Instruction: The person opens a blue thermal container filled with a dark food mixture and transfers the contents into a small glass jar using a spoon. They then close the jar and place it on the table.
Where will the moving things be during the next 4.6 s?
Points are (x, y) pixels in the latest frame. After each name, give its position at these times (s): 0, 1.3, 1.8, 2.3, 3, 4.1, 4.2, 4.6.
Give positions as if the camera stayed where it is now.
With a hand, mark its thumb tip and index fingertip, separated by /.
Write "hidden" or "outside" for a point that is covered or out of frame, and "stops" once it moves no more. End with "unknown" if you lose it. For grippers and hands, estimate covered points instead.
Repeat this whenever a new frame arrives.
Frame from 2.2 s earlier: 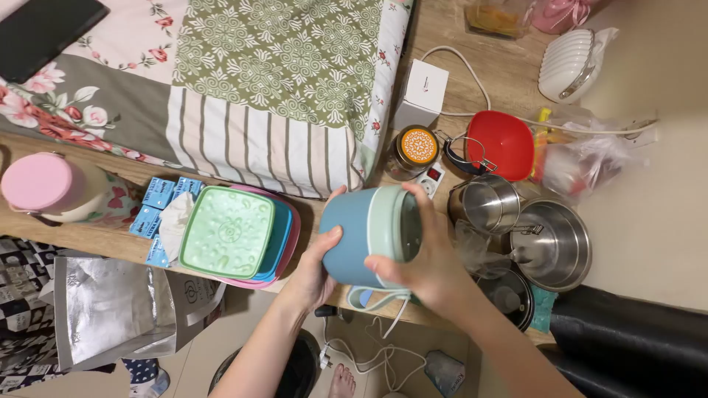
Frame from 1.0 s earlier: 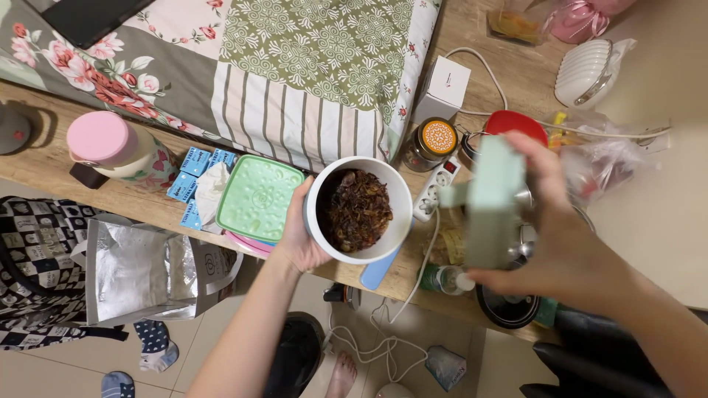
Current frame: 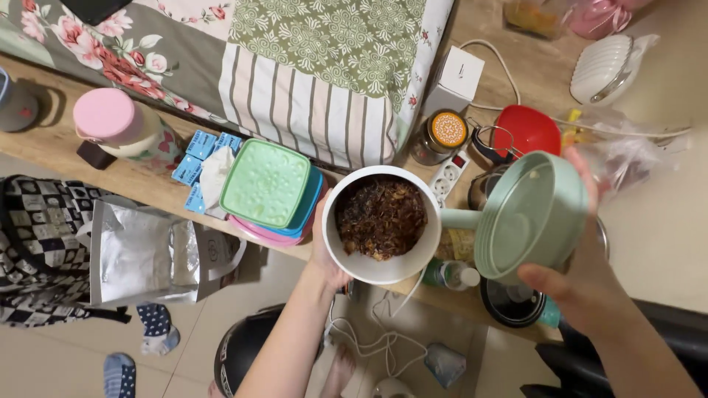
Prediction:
blue thermal container: (382, 224) (374, 224) (359, 249) (333, 313) (333, 250) (417, 163) (412, 169) (402, 164)
mint green lid with strap: (531, 218) (473, 226) (407, 249) (370, 339) (376, 267) (446, 165) (441, 167) (411, 160)
left hand: (330, 192)/(379, 193) (336, 209)/(373, 196) (340, 228)/(367, 197) (345, 265)/(372, 285) (330, 208)/(373, 223) (396, 139)/(405, 128) (391, 113)/(396, 109) (409, 101)/(405, 90)
right hand: (527, 276)/(572, 159) (439, 291)/(503, 152) (382, 314)/(417, 194) (403, 382)/(344, 392) (374, 326)/(355, 271) (438, 157)/(458, 140) (417, 162)/(459, 128) (390, 180)/(422, 134)

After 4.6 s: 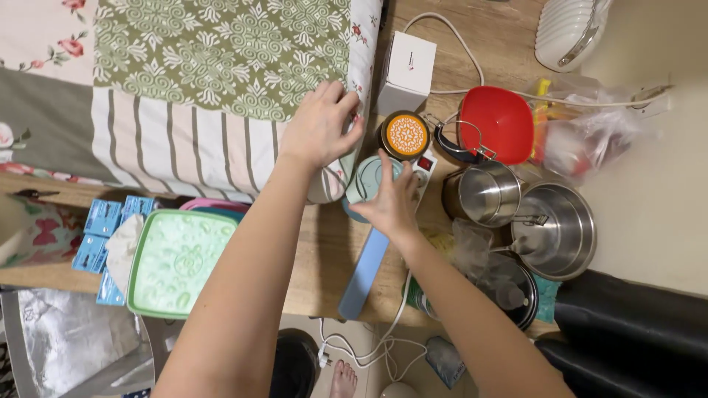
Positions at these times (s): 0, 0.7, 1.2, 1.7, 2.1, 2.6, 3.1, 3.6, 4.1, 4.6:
blue thermal container: (360, 205) hidden hidden hidden hidden (388, 168) (375, 180) (365, 190) (439, 214) outside
mint green lid with strap: (373, 184) (379, 168) (380, 171) (380, 171) (380, 171) (380, 171) (383, 181) (374, 173) (402, 189) (368, 391)
small glass jar: (397, 142) (397, 142) (397, 142) (397, 142) (391, 138) (413, 108) (453, 157) (492, 192) (506, 222) (475, 372)
gold jar lid with orange patterned top: (405, 134) (405, 134) (405, 134) (405, 134) (399, 127) (463, 115) (499, 172) (547, 213) (570, 260) outside
left hand: (358, 122)/(350, 107) (362, 91)/(355, 63) (359, 94)/(361, 49) (356, 95)/(359, 53) (354, 96)/(358, 54) (355, 90)/(354, 44) (392, 183)/(389, 139) (385, 200)/(407, 159) (391, 239)/(426, 164) outside
right hand: (352, 209)/(382, 151) (349, 195)/(380, 138) (392, 113)/(399, 107) (434, 104)/(437, 90) (381, 138)/(410, 91) (452, 112)/(480, 85) (485, 169)/(526, 140) (535, 228)/(583, 190) (561, 288)/(623, 247) outside

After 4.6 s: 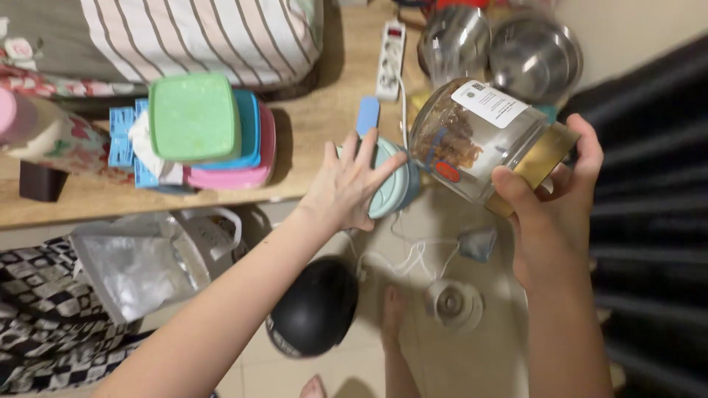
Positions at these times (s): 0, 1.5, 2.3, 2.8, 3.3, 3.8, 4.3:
mint green lid with strap: (378, 178) (379, 352) stops
small glass jar: (473, 140) (409, 330) (409, 343) (410, 337) (406, 344) (414, 334) (404, 327)
gold jar lid with orange patterned top: (535, 169) (419, 334) (421, 347) (423, 351) (418, 361) (437, 354) (431, 350)
left hand: (364, 228)/(404, 152) (406, 344)/(410, 311) (404, 354)/(418, 320) (404, 345)/(415, 315) (402, 351)/(414, 320) (405, 342)/(411, 310) (397, 335)/(396, 300)
right hand: (497, 175)/(573, 119) (405, 329)/(429, 309) (428, 340)/(412, 340) (418, 340)/(437, 314) (415, 356)/(408, 332) (431, 342)/(451, 329) (420, 343)/(448, 340)

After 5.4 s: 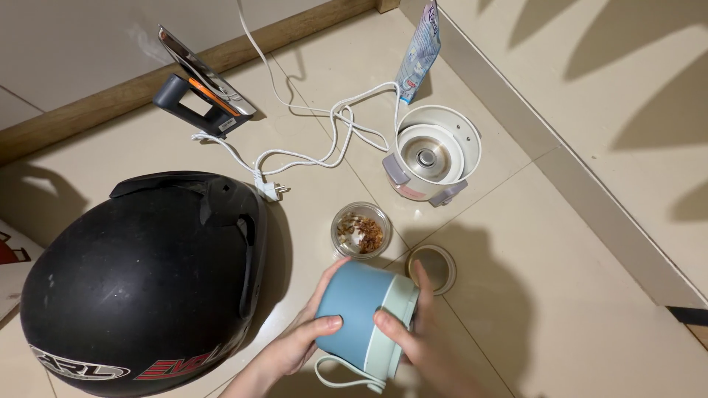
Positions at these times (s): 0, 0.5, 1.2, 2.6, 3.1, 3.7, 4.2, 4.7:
blue thermal container: (354, 313) (325, 276) (328, 223) (338, 201) (343, 197) (345, 197) (343, 192) (348, 192)
mint green lid with strap: (395, 328) (366, 293) (429, 236) (402, 218) (401, 219) (400, 226) (399, 222) (400, 230)
left hand: (336, 322)/(347, 263) (313, 244)/(355, 257) (305, 209)/(308, 186) (331, 168)/(328, 165) (339, 162)/(340, 170) (350, 162)/(341, 164) (353, 156)/(351, 169) (368, 162)/(360, 168)
right hand: (384, 314)/(415, 263) (369, 346)/(334, 304) (405, 277)/(440, 193) (393, 233)/(402, 172) (396, 221)/(401, 175) (399, 213)/(400, 182) (400, 211)/(399, 182) (409, 214)/(404, 193)

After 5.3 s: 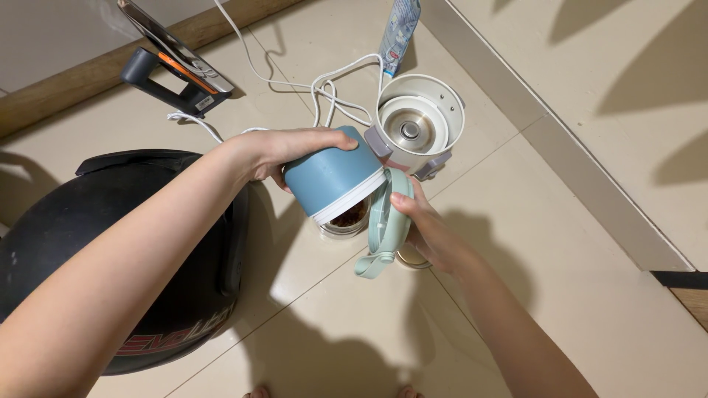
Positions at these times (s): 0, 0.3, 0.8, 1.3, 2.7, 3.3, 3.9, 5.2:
mint green lid with strap: (389, 214) (388, 213) (386, 212) (391, 203) (397, 192) (395, 192) (393, 193) (394, 199)
left hand: (353, 143)/(346, 153) (351, 149)/(345, 155) (354, 145)/(336, 139) (353, 144)/(340, 144) (352, 147)/(334, 140) (351, 144)/(333, 139) (350, 146)/(329, 131) (343, 140)/(315, 129)
right hand: (395, 195)/(394, 171) (395, 193)/(395, 171) (391, 191)/(388, 175) (399, 175)/(383, 165) (401, 146)/(377, 163) (395, 144)/(373, 175) (395, 146)/(371, 181) (401, 152)/(372, 178)

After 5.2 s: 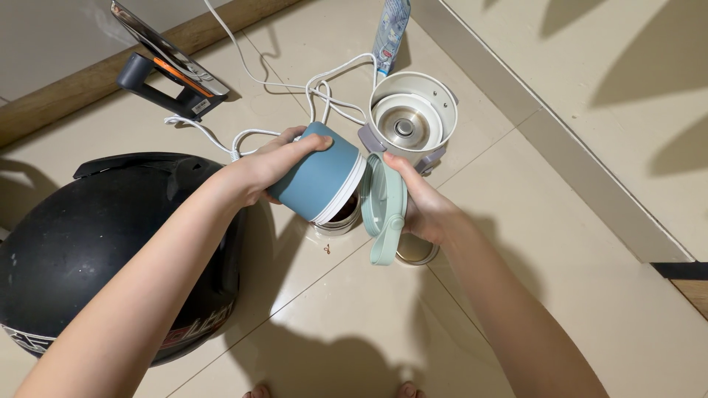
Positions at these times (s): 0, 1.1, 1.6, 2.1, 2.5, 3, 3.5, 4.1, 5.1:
blue thermal container: (319, 175) (295, 163) (313, 167) (326, 182) (330, 184) (332, 184) (330, 181) (331, 180) (300, 158)
left hand: (330, 141)/(306, 131) (284, 112)/(301, 140) (319, 137)/(316, 136) (345, 166)/(328, 131) (355, 170)/(329, 131) (360, 178)/(325, 130) (361, 175)/(327, 130) (359, 177)/(326, 130) (254, 108)/(296, 127)
right hand: (388, 152)/(363, 179) (395, 147)/(367, 176) (396, 150)/(369, 173) (396, 161)/(368, 174) (394, 158)/(364, 170) (393, 158)/(365, 172) (388, 157)/(359, 178) (391, 161)/(365, 173) (407, 155)/(374, 173)

